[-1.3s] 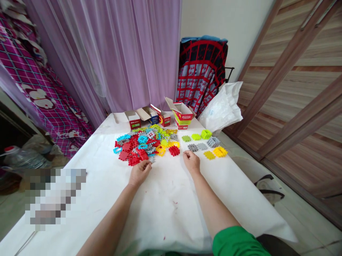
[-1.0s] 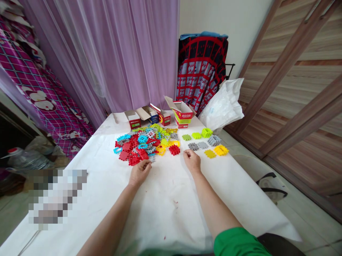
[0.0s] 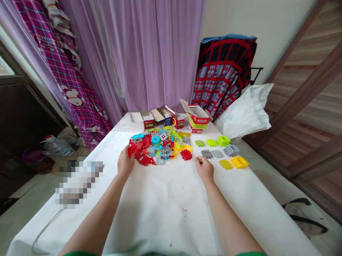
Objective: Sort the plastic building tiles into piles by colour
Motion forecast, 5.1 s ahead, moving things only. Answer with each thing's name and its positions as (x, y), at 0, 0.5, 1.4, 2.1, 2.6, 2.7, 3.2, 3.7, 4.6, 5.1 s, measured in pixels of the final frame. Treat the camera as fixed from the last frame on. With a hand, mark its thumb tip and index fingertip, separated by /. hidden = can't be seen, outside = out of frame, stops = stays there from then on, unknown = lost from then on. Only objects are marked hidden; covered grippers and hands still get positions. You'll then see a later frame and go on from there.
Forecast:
red curved plastic block: (131, 149) (128, 151) (126, 154) stops
solid red square tile: (138, 153) (138, 153) (168, 162) (186, 163) (200, 159) stops
red open-frame tile: (145, 161) (145, 161) (145, 161) (145, 161) (145, 161) (145, 161) (145, 160) (143, 159) (171, 169) (186, 154)
left hand: (133, 154)/(129, 146) (138, 157)/(132, 153) (168, 165)/(164, 167) (177, 168)/(176, 168) (175, 169)/(175, 169) (175, 169)/(175, 169) (150, 161)/(149, 158) (147, 160)/(140, 152) (149, 161)/(151, 156) (150, 161)/(153, 157)
right hand: (196, 160)/(195, 160) (196, 161)/(194, 161) (188, 168)/(188, 163) (187, 169)/(191, 161) (201, 164)/(203, 160) (201, 164)/(202, 159) (206, 165)/(205, 162) (206, 165)/(205, 163) (174, 176)/(173, 166) (183, 160)/(189, 156)

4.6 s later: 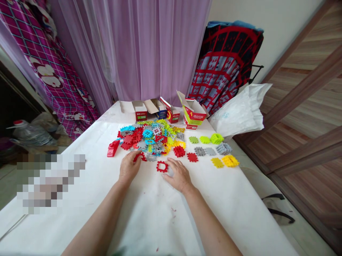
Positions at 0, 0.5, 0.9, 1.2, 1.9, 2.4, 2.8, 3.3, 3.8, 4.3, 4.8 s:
red open-frame tile: (162, 166) (179, 151) stops
solid red square tile: hidden hidden hidden hidden hidden (134, 151) (155, 161) (163, 163) (165, 164) (194, 156) (192, 156)
left hand: (139, 156)/(142, 152) (141, 157)/(143, 152) (141, 156)/(143, 152) (138, 154)/(140, 150) (133, 154)/(131, 150) (137, 154)/(133, 150) (152, 158)/(156, 158) (158, 167)/(157, 155) (150, 162)/(151, 157) stops
right hand: (165, 173)/(165, 162) (176, 157)/(183, 153) (177, 152)/(184, 149) (179, 152)/(184, 150) (182, 155)/(184, 150) (182, 157)/(181, 153) (160, 169)/(165, 157) (170, 162)/(169, 159) (166, 170)/(167, 161) (199, 161)/(193, 147) (196, 162)/(188, 150)

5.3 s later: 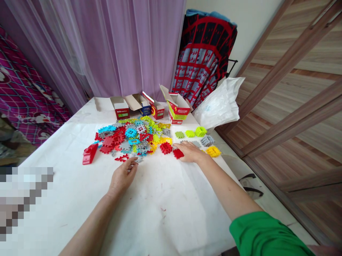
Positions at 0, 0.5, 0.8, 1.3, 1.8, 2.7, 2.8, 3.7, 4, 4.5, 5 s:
lime green square tile: hidden hidden hidden hidden hidden hidden hidden hidden hidden (144, 130) (185, 162)
left hand: (136, 165)/(138, 159) (135, 164)/(137, 160) (135, 164)/(138, 162) (122, 175)/(126, 169) (120, 168)/(124, 165) (115, 150)/(122, 153) (112, 149)/(118, 150) (109, 149)/(108, 142) (110, 150)/(109, 143) (112, 150)/(111, 142) (116, 158)/(116, 149)
right hand: (181, 158)/(172, 147) (165, 161)/(159, 160) (161, 165)/(155, 164) (161, 164)/(156, 163) (160, 165)/(156, 164) (151, 138)/(148, 136) (146, 128)/(146, 123) (133, 124)/(131, 123) (134, 127)/(135, 122) (139, 134)/(141, 121) (182, 164)/(188, 151)

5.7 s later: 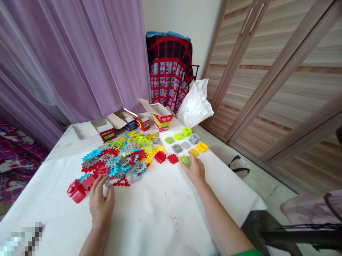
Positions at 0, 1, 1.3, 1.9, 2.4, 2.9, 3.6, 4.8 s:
lime green square tile: (185, 161) (187, 129) (181, 134) (164, 141) (157, 144) stops
right hand: (183, 164)/(188, 153) (184, 131)/(190, 123) (178, 136)/(183, 128) (162, 144)/(165, 134) (155, 146)/(158, 138) (159, 143)/(161, 140) (167, 150)/(162, 152) (163, 153)/(164, 150)

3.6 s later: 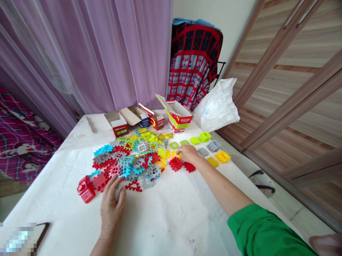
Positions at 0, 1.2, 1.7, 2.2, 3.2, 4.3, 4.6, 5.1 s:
small yellow tile: (176, 154) (176, 153) (176, 150) (132, 156) stops
lime green square tile: (162, 153) (162, 153) (162, 153) (162, 153) (160, 155) (134, 186) (136, 186) (172, 151)
left hand: (123, 187)/(123, 178) (123, 187)/(123, 178) (123, 187)/(123, 178) (122, 187)/(122, 179) (120, 186)/(119, 178) (135, 186)/(132, 187) (137, 186)/(133, 189) (135, 187)/(137, 184)
right hand: (182, 153)/(176, 155) (179, 157)/(179, 153) (178, 149)/(180, 148) (162, 145)/(161, 142) (154, 148)/(154, 148) (140, 185)/(135, 173) (141, 190)/(135, 177) (174, 159)/(171, 147)

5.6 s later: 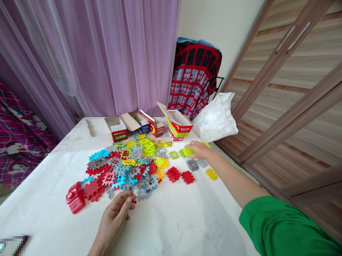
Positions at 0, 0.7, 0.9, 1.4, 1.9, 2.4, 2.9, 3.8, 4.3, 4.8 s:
lime green square tile: (188, 151) (174, 154) (176, 152) (200, 146) (202, 147) (204, 148) stops
grey square tile: (141, 193) (141, 193) (141, 193) (141, 193) (141, 193) (141, 193) (141, 193) (154, 199) (151, 201) (153, 204)
left hand: (132, 197)/(133, 194) (133, 197)/(133, 195) (133, 197)/(133, 195) (135, 197)/(134, 195) (135, 198)/(134, 195) (134, 198)/(133, 195) (134, 199)/(133, 195) (148, 203)/(147, 200) (151, 202)/(147, 204) (151, 205)/(146, 205)
right hand: (190, 157)/(185, 149) (178, 159)/(173, 152) (180, 157)/(175, 149) (202, 151)/(196, 143) (198, 153)/(192, 147) (197, 152)/(191, 147) (167, 179)/(162, 175) (158, 198)/(157, 192) (157, 200)/(154, 193) (154, 213)/(152, 193)

